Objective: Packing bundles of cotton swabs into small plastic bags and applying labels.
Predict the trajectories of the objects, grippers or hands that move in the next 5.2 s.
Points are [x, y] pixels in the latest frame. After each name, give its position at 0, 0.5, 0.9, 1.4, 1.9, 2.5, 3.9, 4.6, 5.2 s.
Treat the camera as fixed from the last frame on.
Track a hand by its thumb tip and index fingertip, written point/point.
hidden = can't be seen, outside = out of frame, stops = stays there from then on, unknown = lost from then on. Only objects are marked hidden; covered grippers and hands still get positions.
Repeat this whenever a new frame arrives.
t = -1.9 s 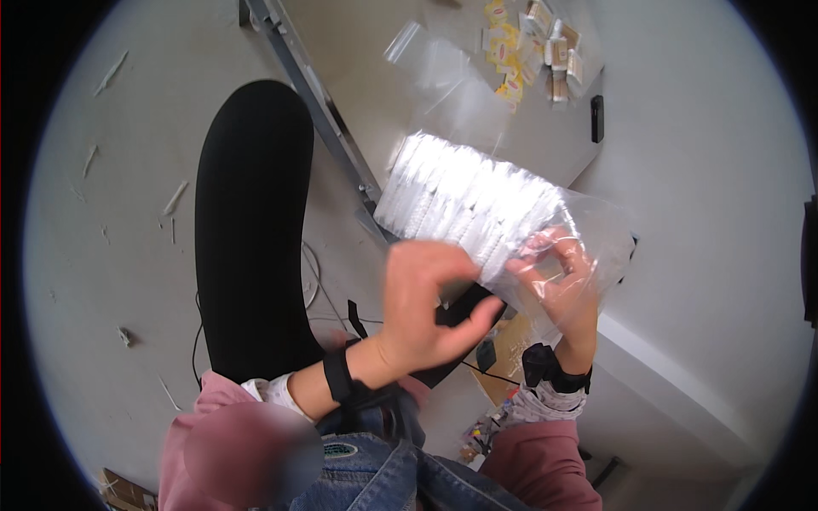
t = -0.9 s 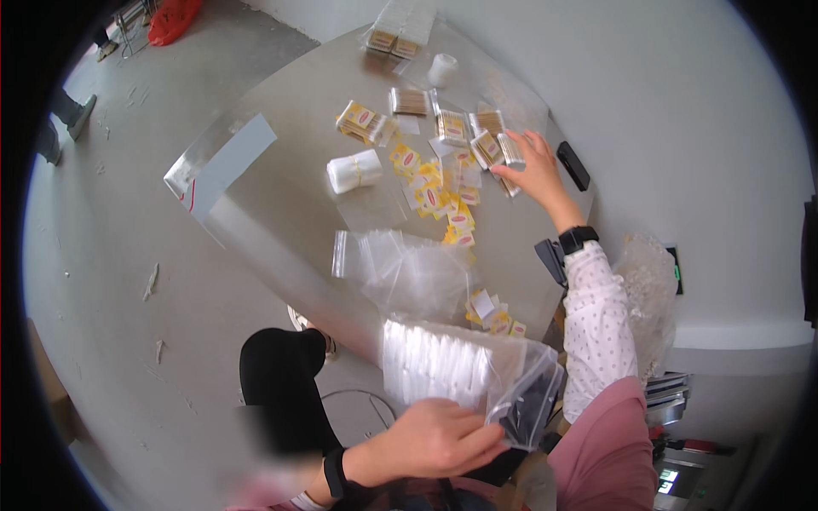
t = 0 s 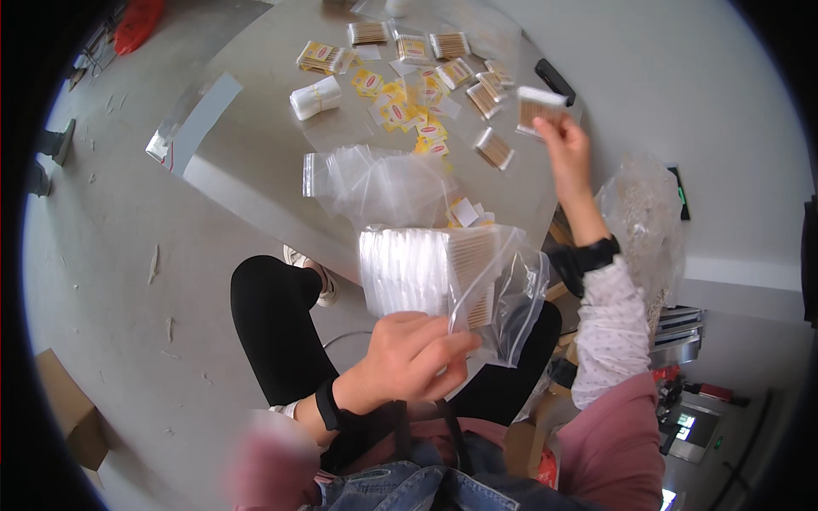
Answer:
large clear zip bag of swab packs: [445, 284] [434, 290] [427, 286] [423, 289] [415, 285] [435, 283] [428, 291] [427, 292] [437, 294]
small pack of cotton swabs: [541, 111] [521, 283] [495, 303] [476, 306] hidden hidden hidden hidden hidden
small pack of cotton swabs: [493, 149] [493, 149] [493, 149] [493, 149] [493, 149] [501, 162] [475, 320] hidden hidden
small pack of cotton swabs: [492, 84] [492, 84] [492, 84] [492, 84] [492, 84] [492, 84] [492, 84] [491, 86] [529, 103]
left hand: [455, 346]/[471, 336] [465, 334]/[473, 339] [487, 342]/[499, 341] [494, 362]/[498, 333] [475, 358]/[475, 349] [462, 358]/[471, 350] [507, 378]/[511, 360] [484, 398]/[489, 379] [475, 396]/[485, 365]
right hand: [536, 121]/[532, 112] [522, 310]/[530, 268] [501, 306]/[514, 276] [505, 299]/[492, 282] [523, 279]/[509, 260] [495, 171]/[506, 147] [508, 325]/[494, 289] [484, 112]/[493, 87] [531, 115]/[528, 107]

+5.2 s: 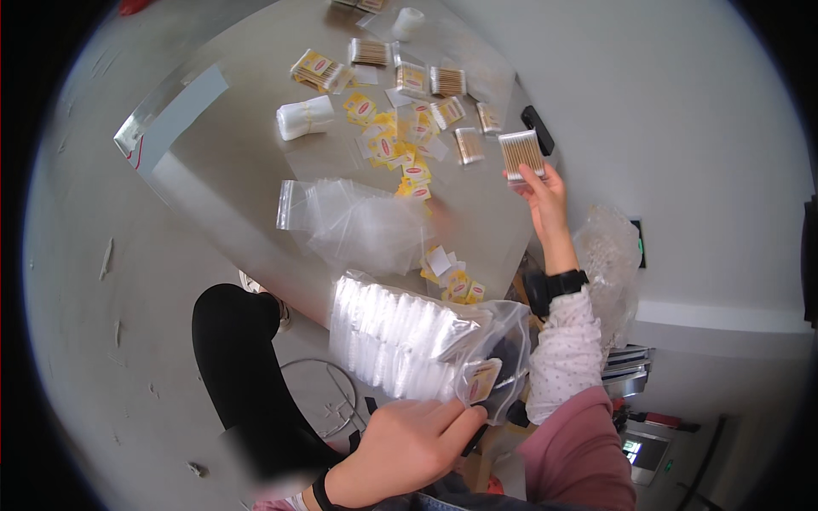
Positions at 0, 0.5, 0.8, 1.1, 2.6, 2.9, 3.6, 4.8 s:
large clear zip bag of swab packs: [424, 347] [429, 356] [425, 357] [408, 350] [411, 350] [428, 344] [486, 327] [467, 349]
small pack of cotton swabs: [521, 155] [536, 383] [492, 375] [467, 350] hidden hidden hidden hidden
left hand: [460, 445]/[472, 418] [466, 417]/[471, 416] [469, 420]/[475, 418] [476, 421]/[485, 417] [463, 435]/[468, 420] [488, 444]/[493, 434] [412, 377]/[404, 364] [413, 346]/[379, 324]
right hand: [522, 167]/[519, 157] [532, 373]/[553, 359] [500, 368]/[502, 365] [485, 356]/[491, 329] [541, 332]/[560, 316] [545, 334]/[545, 359] [559, 314]/[557, 331] [554, 329]/[549, 315]

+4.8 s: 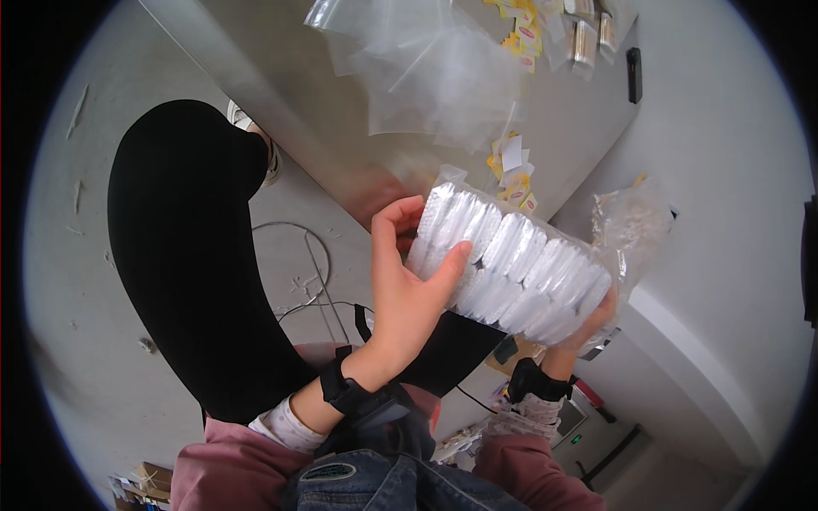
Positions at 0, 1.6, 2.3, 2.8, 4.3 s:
large clear zip bag of swab packs: [509, 264] [514, 269] [513, 271] [513, 273] [577, 322]
left hand: [462, 244]/[421, 201] [490, 261]/[421, 182] [503, 267]/[444, 184] [510, 276]/[452, 187] [567, 360]/[589, 357]
right hand: [593, 277]/[589, 259] [601, 285]/[593, 278] [602, 293]/[600, 290] [600, 296]/[598, 292] [591, 310]/[590, 301]

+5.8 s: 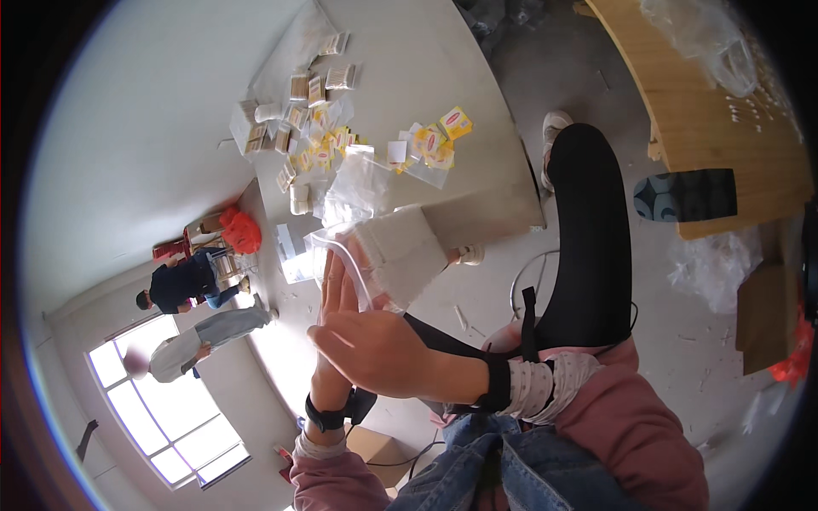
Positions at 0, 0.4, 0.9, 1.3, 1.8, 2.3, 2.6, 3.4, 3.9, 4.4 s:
large clear zip bag of swab packs: [383, 258] [372, 268] [372, 266] [379, 270] [358, 262] [361, 225] [365, 224] [412, 227] [441, 217] [436, 221]
left hand: [378, 292]/[358, 243] [356, 296]/[318, 279] [383, 289]/[349, 264] [392, 288]/[376, 286] [341, 274]/[336, 271] [334, 243]/[331, 246] [327, 236]/[325, 231] [365, 241]/[374, 235] [389, 232]/[399, 227] [384, 232]/[391, 230]
right hand: [328, 350]/[314, 332] [383, 286]/[399, 266] [389, 296]/[380, 274] [390, 230]/[374, 207] [348, 220]/[352, 217] [339, 161]/[349, 161] [334, 173]/[338, 175] [439, 174]/[441, 152] [467, 161]/[470, 134] [467, 165]/[464, 139]

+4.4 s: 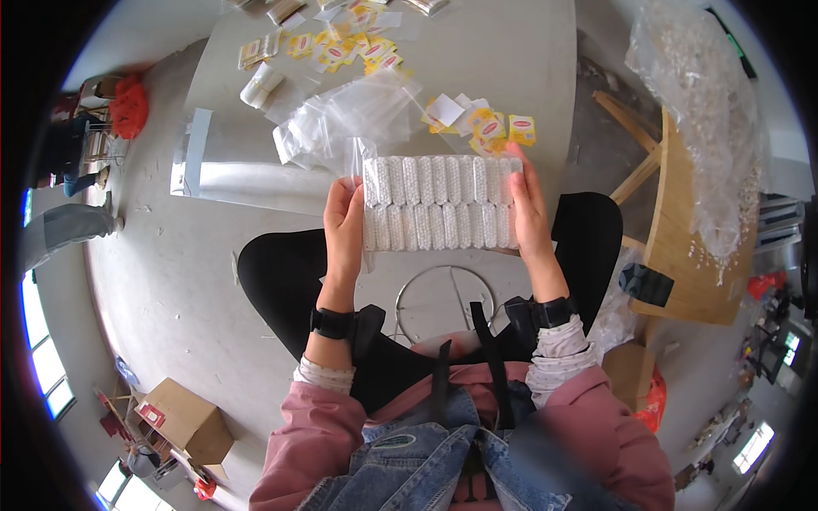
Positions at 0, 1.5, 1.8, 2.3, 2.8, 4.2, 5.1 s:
large clear zip bag of swab packs: [440, 203] [442, 204] [431, 213] [423, 201] [480, 191] [505, 221] [481, 335]
left hand: [360, 184]/[366, 185] [360, 167]/[368, 190] [338, 162]/[339, 198] [326, 145]/[329, 189] [475, 241]/[458, 255] [508, 206]/[521, 182] [471, 286]/[492, 294]
right hand: [517, 172]/[513, 144] [516, 171]/[513, 145] [508, 176]/[499, 154] [460, 221]/[482, 173] [488, 226]/[519, 176] [538, 183]/[545, 176] [534, 278]/[544, 277]

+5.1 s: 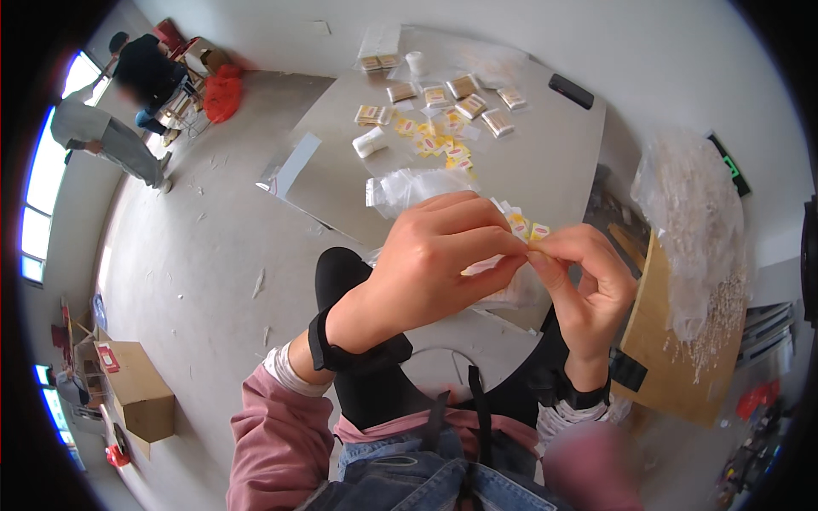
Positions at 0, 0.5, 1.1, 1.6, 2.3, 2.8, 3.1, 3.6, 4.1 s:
large clear zip bag of swab packs: [509, 278] [493, 288] [521, 279] [529, 273] [503, 278] [498, 271] [501, 272] [496, 277] [489, 279]
left hand: [506, 259]/[519, 246] [495, 278]/[492, 273] [451, 309]/[445, 269] [473, 301]/[471, 293] [470, 267]/[471, 258] [467, 272]/[474, 257] [472, 267]/[478, 258] [462, 278]/[465, 273] [453, 271]/[453, 265]
right hand: [535, 252]/[539, 246] [527, 269]/[531, 265] [583, 244]/[581, 244] [595, 245]/[592, 242] [484, 295]/[500, 244] [505, 274]/[507, 273] [509, 277]/[510, 271] [496, 289]/[499, 288] [496, 293]/[512, 285]

